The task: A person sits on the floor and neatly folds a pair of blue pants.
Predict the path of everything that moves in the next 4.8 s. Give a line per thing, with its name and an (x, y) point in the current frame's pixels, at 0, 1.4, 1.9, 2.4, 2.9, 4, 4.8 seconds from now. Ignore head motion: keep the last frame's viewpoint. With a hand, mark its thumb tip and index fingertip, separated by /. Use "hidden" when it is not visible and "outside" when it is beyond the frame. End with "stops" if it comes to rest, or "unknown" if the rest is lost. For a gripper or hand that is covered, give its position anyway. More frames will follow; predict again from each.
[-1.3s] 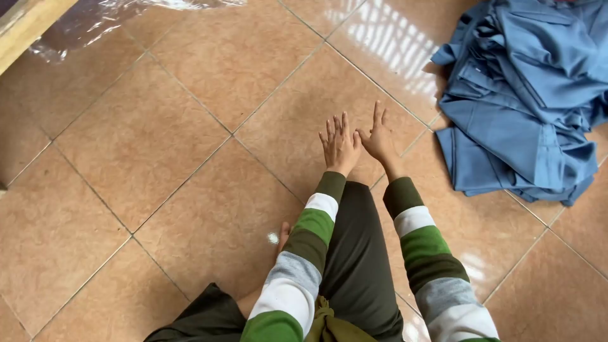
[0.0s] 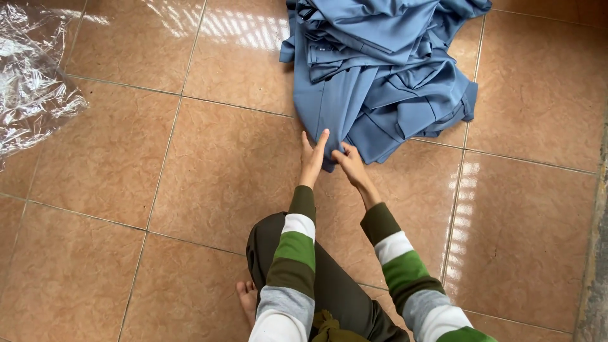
blue pants: (342, 114) (350, 143) (338, 154) (332, 144) (299, 142) (223, 185) (147, 265)
left hand: (327, 131)/(303, 132) (327, 154)/(320, 144) (325, 194)/(320, 175) (323, 173)/(310, 162) (273, 163)/(307, 147) (209, 212)/(227, 201) (134, 291)/(142, 286)
right hand: (331, 156)/(334, 158) (354, 170)/(349, 164) (340, 117)/(349, 110) (346, 104)/(366, 99) (311, 188)/(303, 166) (237, 145)/(233, 129) (137, 224)/(121, 226)

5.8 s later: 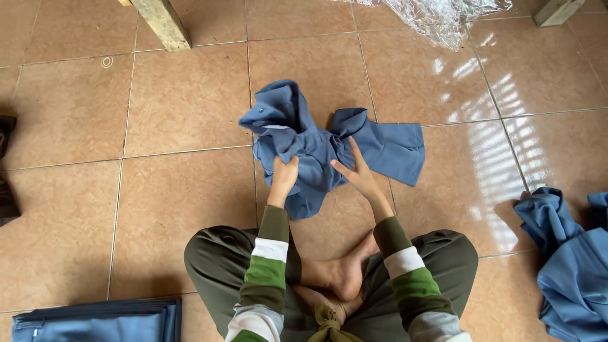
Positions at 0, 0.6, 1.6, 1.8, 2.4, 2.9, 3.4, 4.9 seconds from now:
blue pants: (318, 150) (324, 162) (333, 171) (330, 175) (325, 173) (327, 167) (311, 150) (287, 146)
left hand: (297, 157)/(299, 156) (301, 188)/(302, 176) (294, 165)/(284, 151) (296, 166)/(292, 155) (329, 125)/(321, 90) (311, 138)/(344, 128) (291, 109)/(316, 84) (210, 112)/(188, 98)
right hand: (330, 162)/(350, 137) (348, 162)/(366, 150) (370, 156)/(370, 148) (356, 174)/(358, 153) (342, 148)/(330, 112) (346, 153)/(342, 121) (342, 144)/(344, 114) (320, 156)/(333, 132)

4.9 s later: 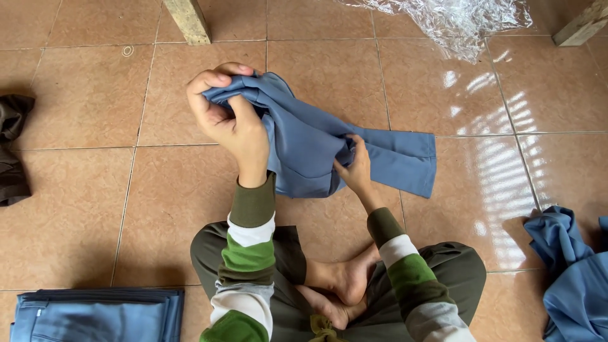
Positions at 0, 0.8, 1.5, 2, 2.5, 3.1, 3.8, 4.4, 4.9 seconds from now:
blue pants: (304, 143) (332, 112) (376, 164) (367, 156) (330, 149) (313, 148) (285, 146) (283, 139) (284, 140)
left hand: (240, 99)/(225, 80) (210, 72)/(206, 52) (246, 185)/(237, 175) (323, 195)/(311, 169) (269, 173)/(253, 160) (279, 173)/(280, 162) (292, 181)/(291, 162) (291, 176)/(282, 157) (303, 176)/(279, 158)
right hand: (333, 158)/(348, 136) (470, 95)/(472, 95) (384, 203)/(387, 203) (374, 196)/(376, 195) (354, 180)/(357, 179) (378, 187)/(377, 181) (370, 198)/(373, 174) (367, 174)/(374, 157) (369, 176)/(375, 163)

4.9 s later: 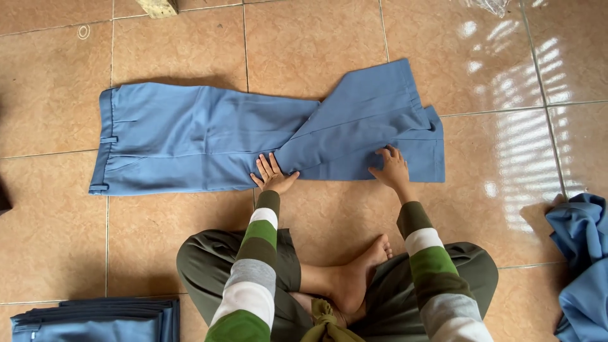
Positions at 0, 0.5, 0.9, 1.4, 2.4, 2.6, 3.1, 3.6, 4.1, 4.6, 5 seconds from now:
blue pants: (271, 133) (270, 139) (267, 141) (267, 144) (239, 151) (238, 150) (248, 139) (246, 144) stops
left hand: (296, 172)/(268, 153) (296, 173)/(269, 155) (297, 176)/(269, 155) (296, 177)/(268, 157) (323, 190)/(310, 164) (326, 188)/(310, 162) (303, 158)/(288, 140) (315, 170)/(293, 150) (300, 123)/(299, 105) (317, 127)/(306, 125) (314, 121)/(310, 113)
right hand: (369, 169)/(377, 153) (411, 124)/(410, 129) (433, 143)/(419, 142) (418, 162)/(444, 150) (387, 131)/(404, 132) (382, 126)/(390, 125) (421, 94)/(435, 97) (355, 160)/(368, 141) (333, 144)/(335, 122) (328, 152)/(328, 143) (331, 151)/(330, 146)

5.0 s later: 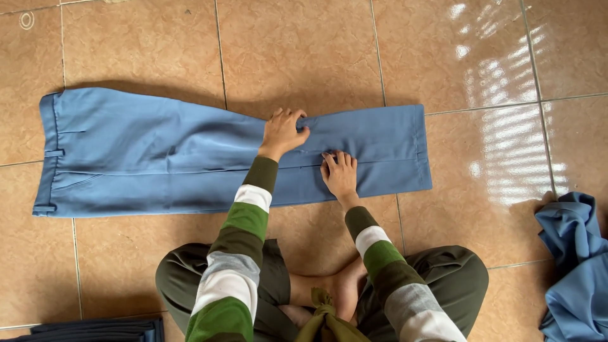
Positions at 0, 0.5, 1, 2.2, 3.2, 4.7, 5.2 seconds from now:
blue pants: (237, 159) (235, 158) (260, 152) (260, 146) (261, 143) (267, 150) (280, 152)
left hand: (306, 129)/(302, 120) (296, 128)/(279, 101) (263, 141)/(242, 127) (289, 151)/(264, 134) (306, 141)/(291, 121) (271, 158)/(255, 143) (279, 167)/(267, 148)
right hand: (325, 160)/(324, 154) (323, 156)/(330, 141) (342, 150)/(352, 131) (350, 154)/(358, 132) (370, 126)/(378, 108) (402, 150)/(416, 133) (408, 144)/(418, 130)

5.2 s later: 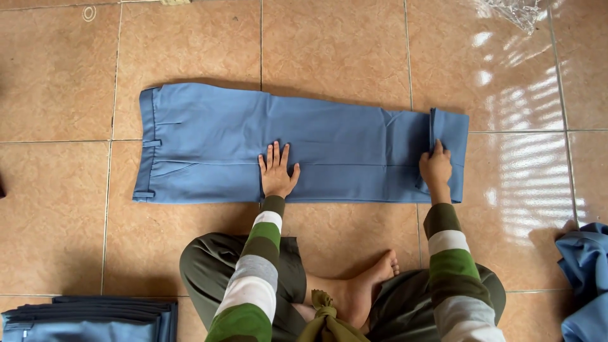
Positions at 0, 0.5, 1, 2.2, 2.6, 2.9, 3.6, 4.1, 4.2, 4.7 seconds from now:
blue pants: (299, 149) (276, 147) (267, 145) stops
left hand: (297, 164)/(287, 144) (294, 165)/(280, 145) (283, 164)/(272, 147) (293, 165)/(275, 150) (297, 168)/(279, 150) stops
right hand: (427, 153)/(438, 140) (319, 154)/(329, 139) (287, 154)/(296, 139) (346, 165)/(358, 146) (341, 157)/(355, 139) (309, 155)/(309, 135) (330, 146)/(343, 128) (352, 156)/(361, 137) (364, 155)/(375, 139) (380, 165)/(386, 157)

